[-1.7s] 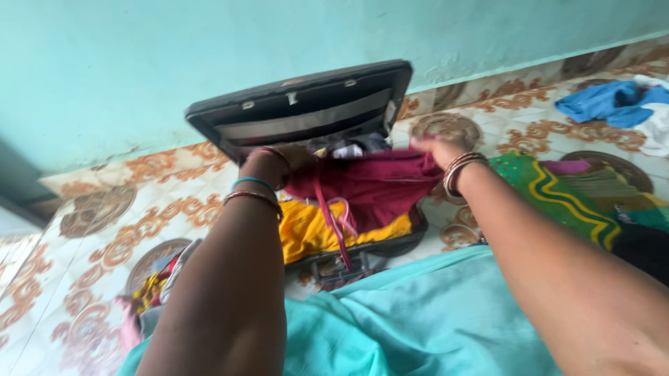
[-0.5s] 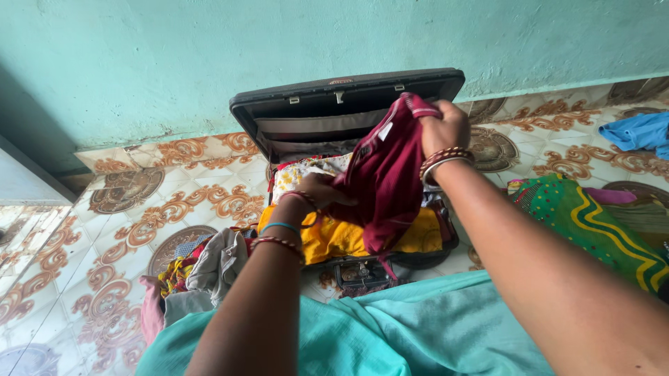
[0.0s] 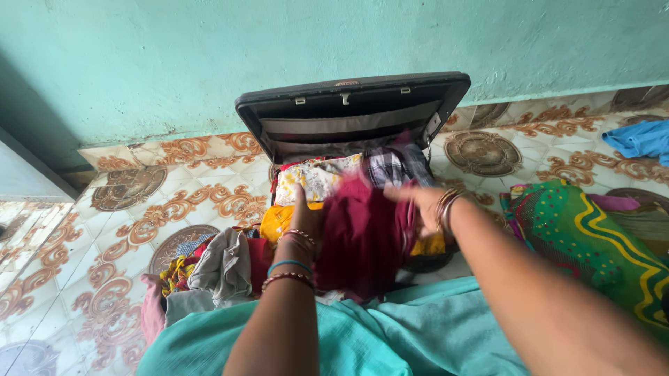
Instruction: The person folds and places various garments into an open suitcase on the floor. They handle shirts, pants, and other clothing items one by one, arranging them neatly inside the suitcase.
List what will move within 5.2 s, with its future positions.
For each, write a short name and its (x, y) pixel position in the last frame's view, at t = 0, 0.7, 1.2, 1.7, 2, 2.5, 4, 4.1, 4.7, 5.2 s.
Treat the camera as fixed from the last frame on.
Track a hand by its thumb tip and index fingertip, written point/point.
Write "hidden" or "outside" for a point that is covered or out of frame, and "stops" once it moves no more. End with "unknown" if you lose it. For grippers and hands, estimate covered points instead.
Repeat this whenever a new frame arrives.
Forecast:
maroon camisole: (363, 235) (367, 196) (364, 176) (372, 182) (378, 182) (361, 179) (337, 176) (338, 180) (336, 165) (333, 168)
left hand: (308, 173)/(350, 189) (304, 170)/(306, 171) (309, 184)/(302, 178) (341, 152)/(341, 163) (366, 131)/(366, 140) (359, 157)/(354, 151) (322, 193)/(314, 192) (315, 181)/(307, 179) (313, 160)/(315, 147) (330, 169)/(322, 152)
right hand: (390, 190)/(390, 200) (412, 156)/(409, 146) (412, 149)/(417, 141) (381, 148)/(389, 146) (374, 152)/(371, 145) (387, 148)/(380, 139) (372, 177)/(367, 180) (373, 162)/(371, 168) (352, 156)/(362, 139) (334, 170)/(343, 155)

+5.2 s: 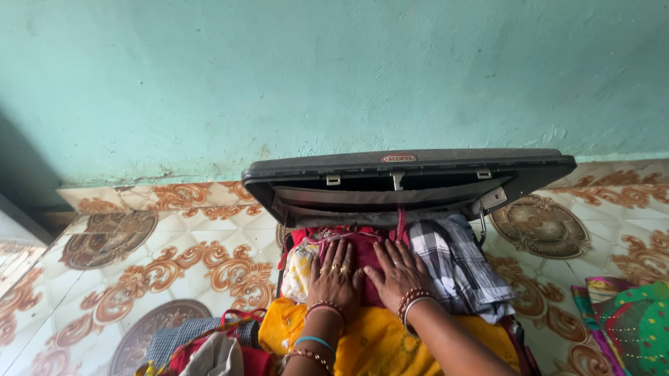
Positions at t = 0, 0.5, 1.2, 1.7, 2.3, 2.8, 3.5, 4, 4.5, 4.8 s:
maroon camisole: (365, 256) (366, 271) (374, 279) stops
left hand: (363, 263)/(351, 235) (359, 271)/(339, 242) (367, 310)/(354, 277) (394, 330)/(376, 287) outside outside outside (481, 333)/(455, 302) (444, 347)/(437, 331) (431, 334)/(436, 310)
right hand: (367, 262)/(377, 237) (369, 271)/(367, 246) (371, 311)/(376, 276) (406, 325)/(409, 293) outside outside outside (515, 312)/(518, 302) (469, 313)/(455, 284) (479, 292)/(462, 238)

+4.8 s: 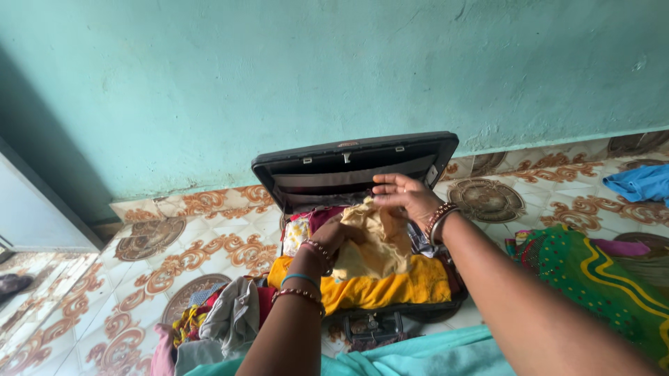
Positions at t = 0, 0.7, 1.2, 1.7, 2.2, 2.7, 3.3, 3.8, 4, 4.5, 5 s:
pale yellow garment with blue trim: (374, 240) (364, 247) (366, 246) (377, 249) (367, 227) (354, 246) (344, 240) (351, 245) (365, 231) (351, 254) (347, 256)
left hand: (360, 236)/(365, 227) (317, 237)/(309, 232) (378, 222)/(362, 196) (354, 239)/(359, 210) (354, 184)/(348, 170) (354, 171)/(351, 171) (351, 183)/(351, 169) (331, 191)/(336, 196) (319, 193)/(316, 198) (337, 234)/(341, 204) (343, 236)/(339, 207)
right hand: (375, 201)/(374, 182) (405, 243)/(405, 228) (371, 188)/(389, 195) (396, 218)/(392, 206) (366, 197)/(375, 186) (352, 205)/(354, 194) (353, 203)/(351, 177) (369, 211)/(372, 203) (386, 197)/(393, 191) (377, 233)/(371, 209) (365, 245)/(368, 232)

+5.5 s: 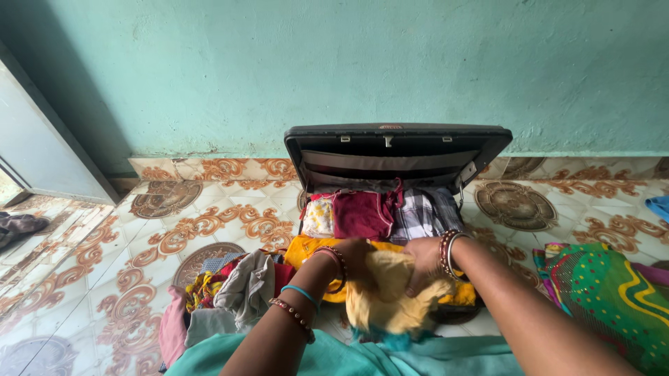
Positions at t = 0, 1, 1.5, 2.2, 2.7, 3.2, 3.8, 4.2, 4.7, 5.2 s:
pale yellow garment with blue trim: (390, 295) (415, 201) (420, 215) (411, 213) (412, 218) stops
left hand: (375, 293)/(372, 264) (393, 220)/(402, 207) (401, 198)/(411, 192) (412, 229)/(408, 206) (420, 231)/(406, 204) (422, 236)/(408, 205) (425, 237)/(407, 207) (419, 236)/(409, 209) stops
right hand: (409, 298)/(401, 284) (443, 205)/(412, 183) (435, 192)/(424, 193) (414, 227)/(415, 209) (410, 220)/(413, 207) (411, 224)/(411, 204) (414, 222)/(414, 204) (423, 236)/(423, 214) stops

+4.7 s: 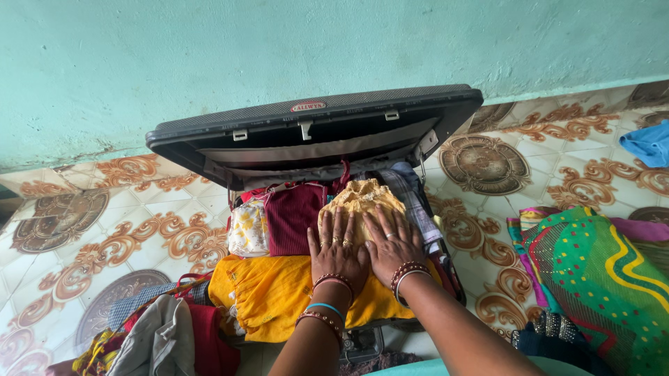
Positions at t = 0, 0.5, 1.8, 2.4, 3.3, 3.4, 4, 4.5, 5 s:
black pants: hidden hidden outside outside outside outside (634, 363) (536, 352) outside
left hand: (364, 246)/(349, 212) (365, 247)/(350, 211) (397, 259)/(375, 220) outside/(654, 326) outside/(650, 339) outside/(639, 320) (547, 260)/(555, 256) (507, 239)/(503, 236) (383, 257)/(372, 232)
right hand: (370, 243)/(367, 212) (368, 243)/(365, 211) (408, 253)/(408, 226) outside (665, 368)/outside (642, 334)/(644, 341) (617, 328)/(621, 271) (494, 233)/(478, 235) (370, 256)/(377, 235)

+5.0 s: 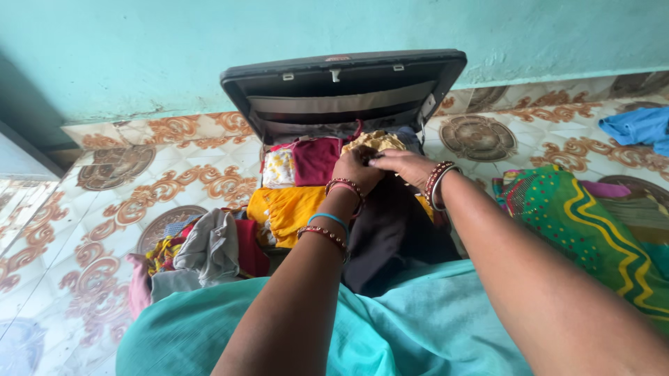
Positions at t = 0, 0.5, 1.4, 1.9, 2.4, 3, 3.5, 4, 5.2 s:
black pants: (392, 232) (363, 233) (355, 225) (363, 212) (354, 219) (362, 207) (336, 212) (336, 190) (309, 195)
left hand: (383, 163)/(376, 150) (342, 163)/(346, 153) (341, 168)/(328, 154) (337, 168)/(330, 152) (334, 157)/(323, 153) (372, 37)/(369, 17) (341, 113)/(348, 98) (329, 129)/(324, 114) (307, 153)/(322, 152)
right hand: (373, 161)/(379, 153) (352, 166)/(350, 141) (348, 173)/(347, 157) (365, 142)/(371, 145) (360, 161)/(365, 155) (369, 42)/(399, 35) (362, 124)/(340, 78) (341, 84)/(351, 58) (352, 127)/(360, 134)

